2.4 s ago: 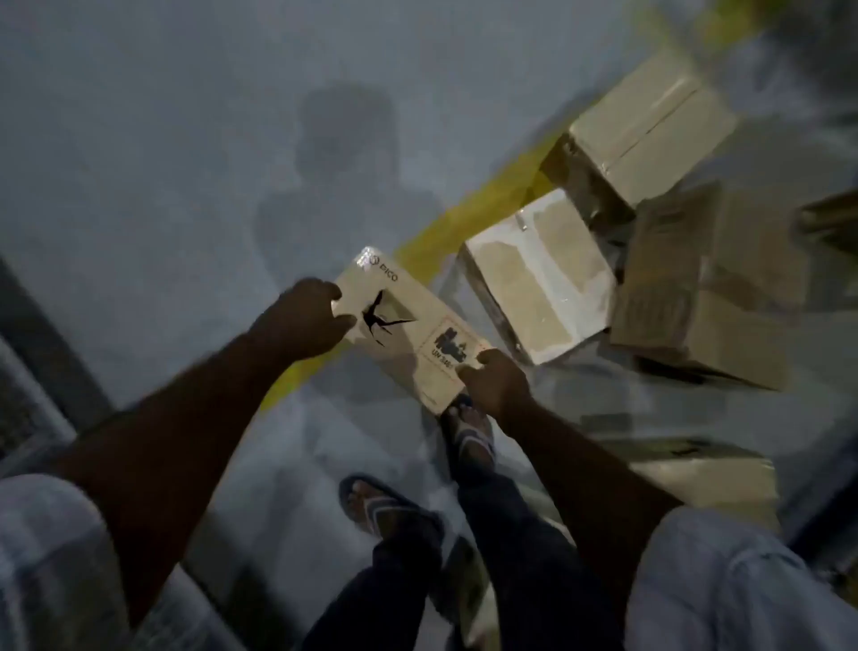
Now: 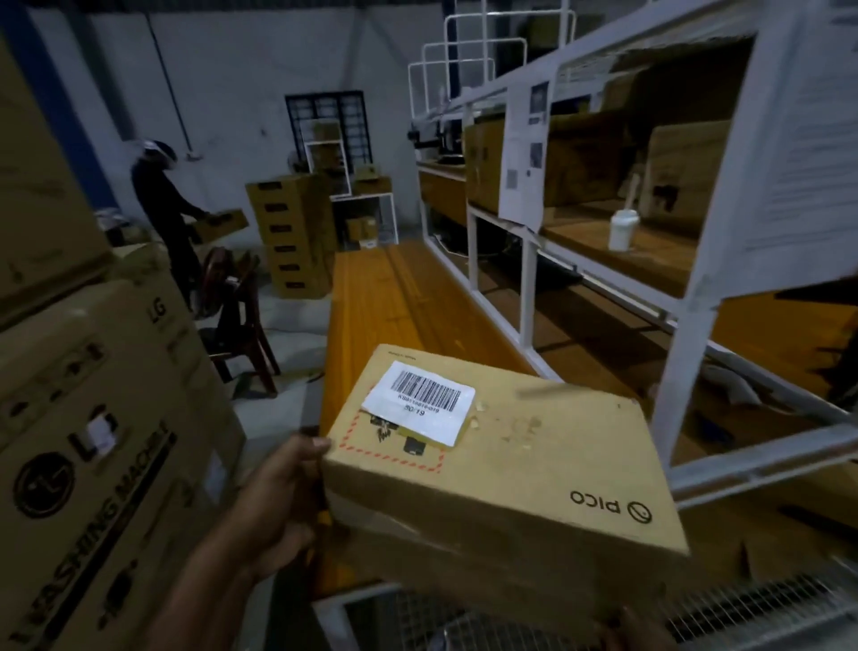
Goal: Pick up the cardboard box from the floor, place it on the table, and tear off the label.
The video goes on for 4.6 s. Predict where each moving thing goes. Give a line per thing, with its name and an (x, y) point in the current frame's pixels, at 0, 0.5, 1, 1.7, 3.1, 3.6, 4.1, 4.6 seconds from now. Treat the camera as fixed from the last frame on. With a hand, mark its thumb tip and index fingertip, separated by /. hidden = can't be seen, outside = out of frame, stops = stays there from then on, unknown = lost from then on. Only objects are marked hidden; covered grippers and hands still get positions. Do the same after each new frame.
PICO cardboard box: hidden hidden (489, 405) (450, 407) stops
large white barcode label: hidden hidden (399, 343) (382, 357) (392, 349) stops

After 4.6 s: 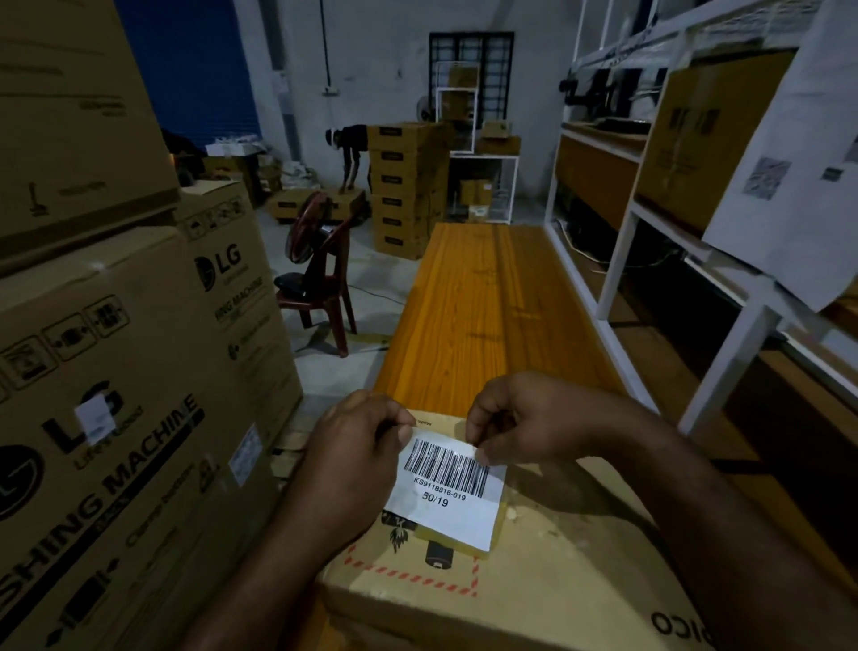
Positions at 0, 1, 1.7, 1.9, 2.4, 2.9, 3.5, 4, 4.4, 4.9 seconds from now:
large white barcode label: (442, 489) (444, 484) (447, 489) (443, 488) (443, 480) (452, 471) (468, 497) (421, 470) (432, 472) (443, 490)
left hand: (403, 424)/(410, 433) (430, 424)/(453, 441) (448, 440)/(453, 448) (448, 440)/(459, 444) (475, 577)/(473, 538) (466, 578)/(487, 555) (462, 497)/(458, 487) (365, 499)/(397, 454) (379, 474)/(399, 463) (383, 463)/(411, 456)
right hand: (474, 454)/(467, 445) (474, 457)/(493, 477) (469, 455)/(489, 449) (472, 477)/(475, 460) (470, 462)/(473, 435) (473, 439)/(479, 441) (482, 526)/(465, 495) (472, 474)/(474, 481) (487, 501)/(465, 474) (407, 453)/(367, 442)

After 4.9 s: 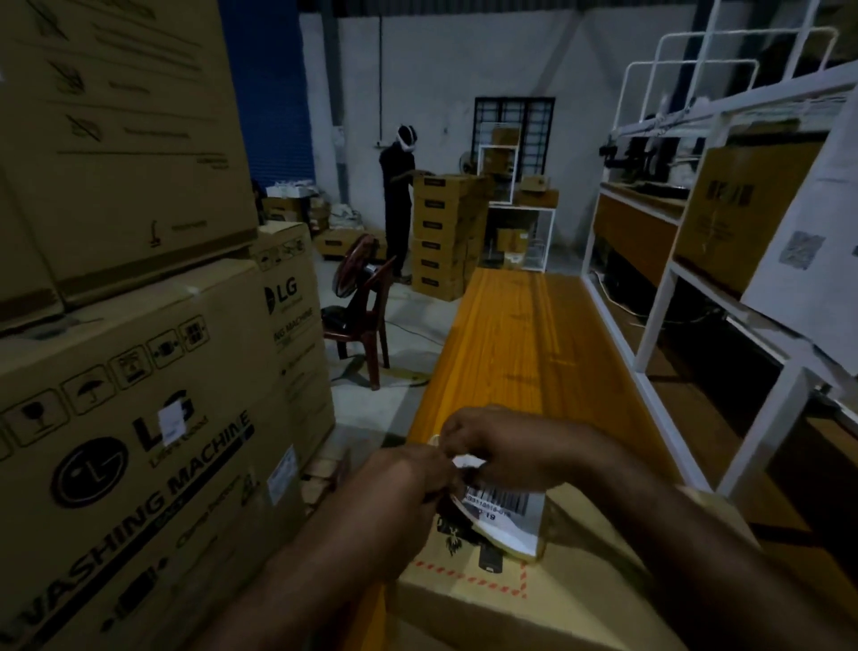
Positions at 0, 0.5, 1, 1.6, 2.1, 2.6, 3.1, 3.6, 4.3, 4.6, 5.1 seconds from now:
PICO cardboard box: (570, 570) (570, 570) (570, 570) (570, 570) (570, 570) (570, 570) (597, 561) (577, 575) (570, 582) (567, 567) (555, 555)
large white barcode label: (496, 507) (494, 510) (503, 510) (505, 506) (490, 473) (475, 377) (478, 390) (484, 391) (504, 407) (512, 409) (507, 403)
left hand: (446, 476)/(470, 473) (465, 476)/(449, 437) (473, 478)/(461, 481) (479, 473)/(465, 436) (463, 458)/(470, 426) (447, 386)/(455, 385) (444, 390)/(452, 392) (449, 392)/(459, 392) (468, 399)/(472, 407) (479, 402)/(479, 417) (472, 401)/(477, 410)
right hand: (463, 472)/(428, 458) (446, 468)/(433, 464) (480, 474)/(467, 470) (487, 467)/(464, 428) (522, 469)/(505, 454) (521, 449)/(526, 460) (409, 549)/(456, 492) (392, 592)/(442, 486) (420, 542)/(497, 459) (416, 591)/(461, 491) (397, 562)/(442, 498)

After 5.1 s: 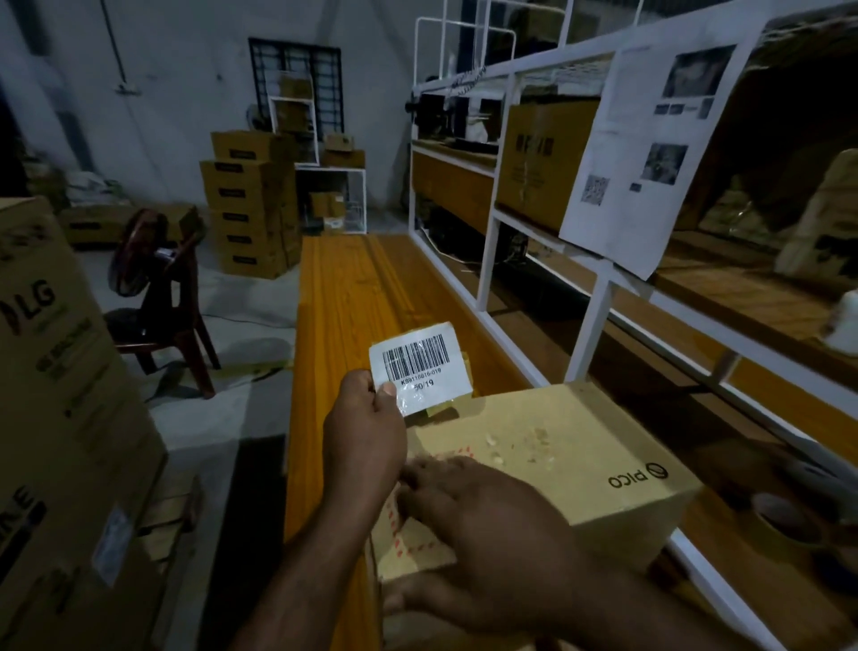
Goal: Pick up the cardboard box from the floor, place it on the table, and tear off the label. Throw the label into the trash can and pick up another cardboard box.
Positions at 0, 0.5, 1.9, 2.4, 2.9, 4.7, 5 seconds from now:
PICO cardboard box: (530, 497) (522, 474) (451, 324) stops
large white barcode label: (421, 369) (418, 346) (327, 339) outside hidden outside outside
left hand: (386, 378)/(392, 385) (391, 361)/(392, 359) (323, 341)/(327, 346) outside unknown
right hand: (379, 583)/(390, 490) (416, 532)/(425, 469) (368, 309)/(359, 317) outside/(112, 650) unknown

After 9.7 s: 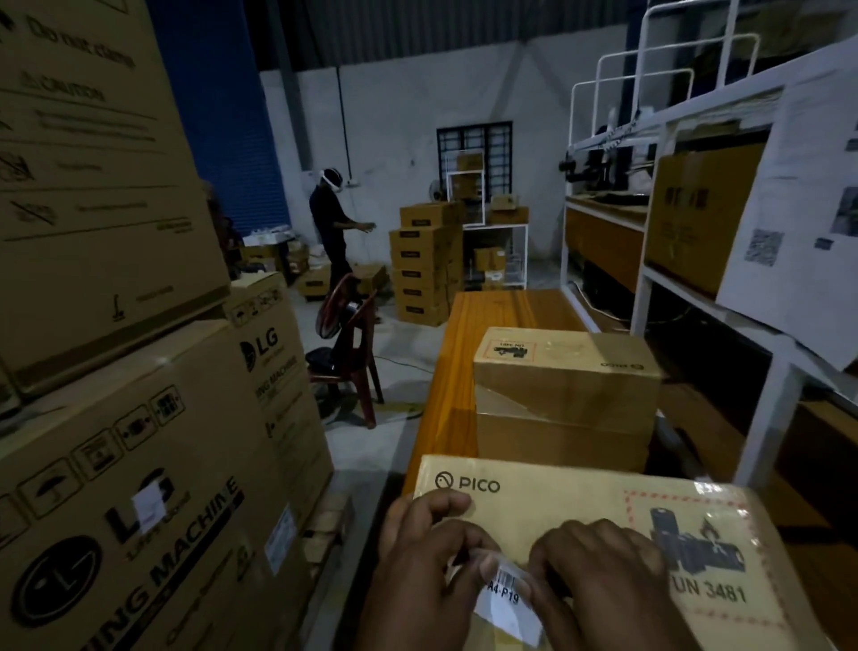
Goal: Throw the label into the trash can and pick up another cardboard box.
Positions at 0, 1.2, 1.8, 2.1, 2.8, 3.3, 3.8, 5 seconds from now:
PICO cardboard box: (603, 564) (603, 564) (603, 564) (603, 564) (603, 564) (592, 582) (573, 573) (564, 579)
small white barcode label: (507, 597) (491, 596) (486, 612) (498, 619) (491, 426) (483, 417) (465, 410) (465, 411)
left hand: (498, 565)/(505, 552) (466, 560)/(485, 522) (467, 590)/(489, 542) (475, 605)/(468, 592) (473, 421)/(471, 403) (480, 418)/(468, 401) (464, 423)/(447, 397) (472, 431)/(441, 396)
right hand: (517, 589)/(546, 595) (516, 621)/(538, 633) outside (523, 641)/(533, 640) outside/(490, 607) outside/(502, 603) outside/(474, 586) (373, 622)/(458, 496)

